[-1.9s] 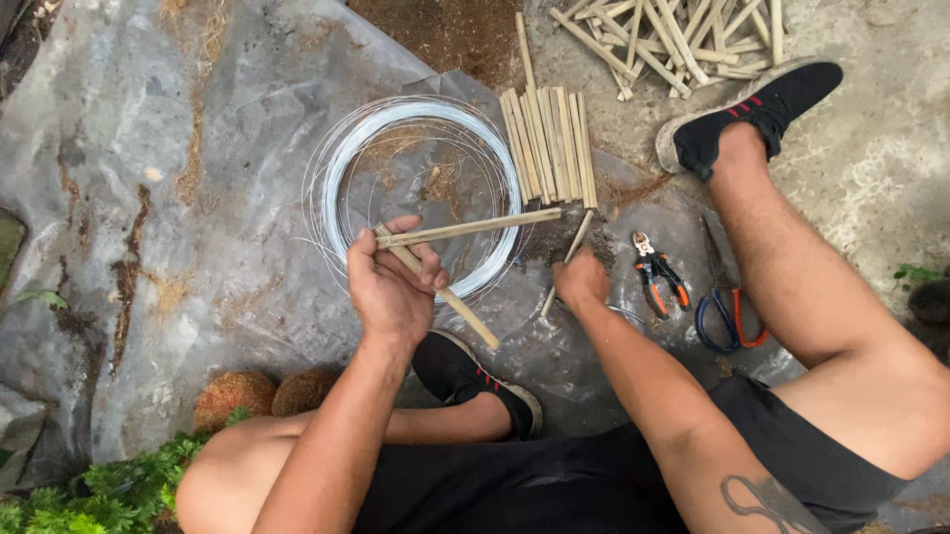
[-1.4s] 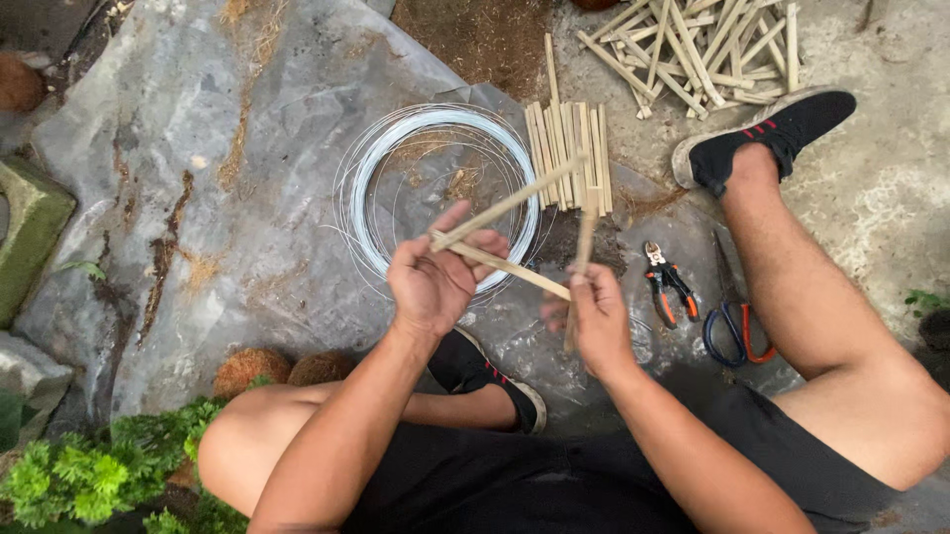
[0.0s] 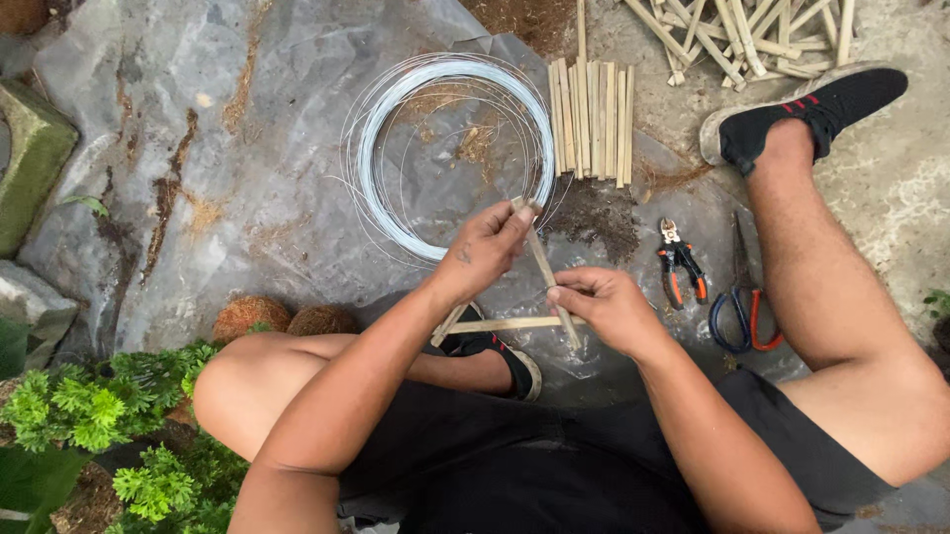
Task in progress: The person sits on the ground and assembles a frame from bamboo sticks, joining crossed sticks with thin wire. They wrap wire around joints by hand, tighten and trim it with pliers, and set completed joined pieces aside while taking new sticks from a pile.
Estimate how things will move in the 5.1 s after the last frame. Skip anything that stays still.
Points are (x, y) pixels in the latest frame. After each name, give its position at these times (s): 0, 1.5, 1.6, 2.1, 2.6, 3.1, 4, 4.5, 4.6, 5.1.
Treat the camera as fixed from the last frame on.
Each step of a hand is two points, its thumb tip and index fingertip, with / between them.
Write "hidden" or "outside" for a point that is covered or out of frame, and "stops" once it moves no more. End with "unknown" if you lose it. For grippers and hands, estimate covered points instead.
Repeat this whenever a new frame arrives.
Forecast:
V-shaped joined bamboo sticks: (482, 311) (467, 299) stops
single bamboo stick: (548, 274) (512, 225) stops
left hand: (533, 208)/(527, 234) (465, 171)/(471, 148) (467, 170)/(473, 146) (467, 172)/(469, 147) (467, 171)/(467, 147) (480, 178)/(486, 184) (480, 181)/(484, 195) (479, 176)/(480, 204) (479, 176)/(481, 202) (482, 180)/(487, 191)
right hand: (553, 294)/(545, 287) (574, 291)/(558, 275) (576, 291)/(561, 274) stops

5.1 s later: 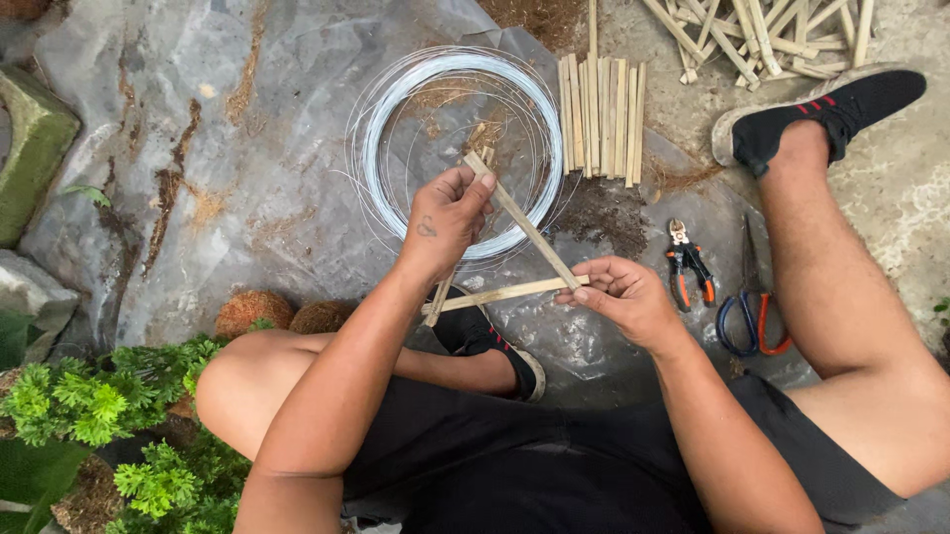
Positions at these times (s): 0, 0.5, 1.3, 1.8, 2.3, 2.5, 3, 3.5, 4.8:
V-shaped joined bamboo sticks: (473, 294) (471, 295) (472, 293) (470, 292) (466, 294) (467, 295) (430, 290) (406, 263) (465, 362)
single bamboo stick: (522, 223) (521, 222) (524, 223) (521, 225) (517, 224) (521, 225) (470, 244) (444, 220) (532, 329)
left hand: (491, 178)/(494, 190) (487, 175)/(490, 190) (491, 178)/(493, 190) (491, 179)/(494, 193) (488, 180)/(488, 200) (494, 179)/(490, 204) (449, 213)/(447, 216) (411, 180)/(413, 191) (538, 268)/(532, 279)
right hand: (582, 293)/(573, 274) (583, 295)/(574, 272) (580, 296)/(573, 275) (576, 299)/(570, 278) (571, 301)/(565, 281) (571, 299)/(568, 279) (564, 221)/(562, 212) (571, 171)/(568, 169) (581, 261)/(573, 265)

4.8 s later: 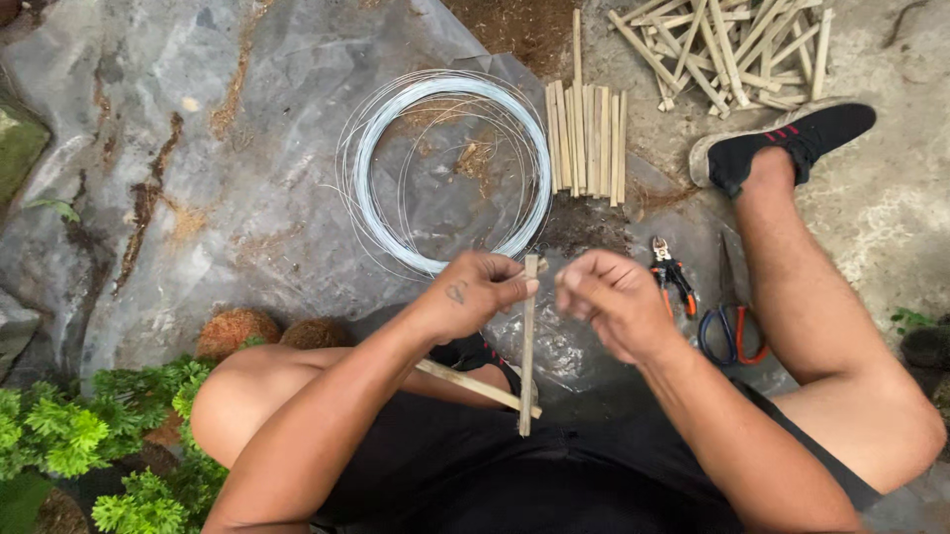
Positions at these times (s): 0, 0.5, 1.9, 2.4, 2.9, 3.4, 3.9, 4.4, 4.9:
V-shaped joined bamboo sticks: (463, 378) (463, 396) (477, 410) (488, 414) (496, 419) stops
single bamboo stick: (528, 344) (529, 366) (533, 378) (541, 387) (551, 391) (549, 384) (547, 382) (545, 388) (549, 398)
short piece of thin wire: (561, 277) (539, 303) (546, 320) (563, 320) (570, 324) (573, 317) (581, 336) (576, 347) (579, 336)
left hand: (534, 284)/(527, 295) (540, 307)/(526, 312) (543, 323)/(530, 329) (555, 338)/(556, 337) (573, 340)/(567, 343) (568, 328)/(556, 340) (565, 331)/(553, 337) (561, 342)/(555, 348) (570, 359)/(562, 368)
right hand: (575, 277)/(567, 281) (559, 305)/(555, 308) (557, 329)/(569, 343) (574, 322)/(569, 319) (565, 309)/(570, 303) (593, 338)/(606, 326) (617, 364)/(606, 353) (607, 367)/(600, 363) (586, 335)/(577, 330)

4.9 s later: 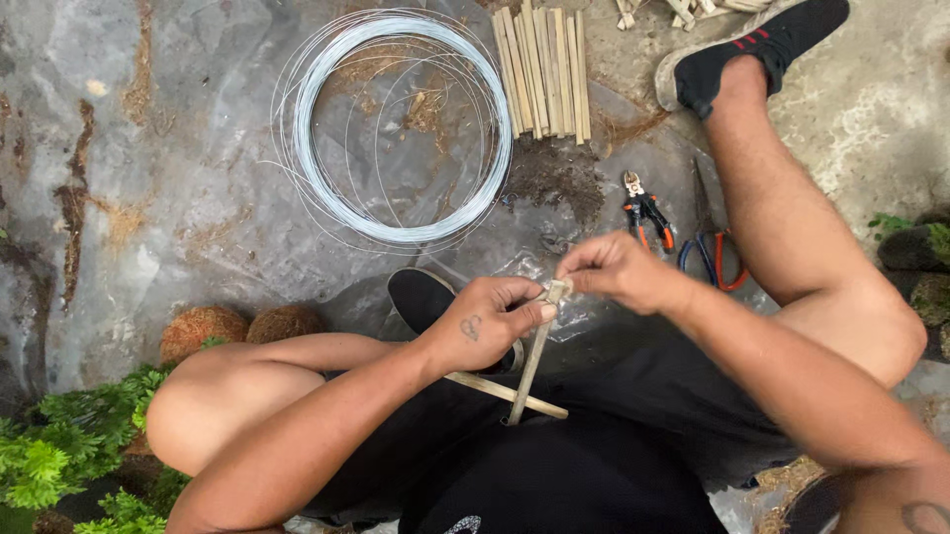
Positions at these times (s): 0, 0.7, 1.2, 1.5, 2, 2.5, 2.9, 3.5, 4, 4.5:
V-shaped joined bamboo sticks: (487, 386) (489, 383) (488, 384) (488, 386) (478, 361) (468, 306) (462, 288) (384, 270) (380, 277) (380, 284)
single bamboo stick: (534, 353) (539, 346) (538, 345) (538, 343) (524, 318) (484, 272) (477, 261) hidden hidden hidden
short piece of thin wire: (560, 286) (561, 284) (562, 283) (562, 284) (541, 253) (491, 199) (486, 182) (499, 174) (487, 171) (489, 177)
left hand: (551, 312)/(545, 322) (550, 300)/(554, 297) (554, 292)/(558, 287) (554, 290)/(556, 285) (534, 259)/(542, 247) (490, 211)/(489, 211) (484, 198)/(486, 190) (476, 187)/(479, 149) (469, 190)/(471, 152) (474, 200)/(475, 162)
right hand: (567, 284)/(558, 280) (563, 299)/(544, 282) (588, 293)/(578, 284) (586, 305)/(583, 297) (560, 274)/(553, 259) (496, 214)/(509, 212) (494, 203)/(507, 190) (503, 171)/(507, 182) (493, 182)/(493, 165) (499, 181)/(503, 182)

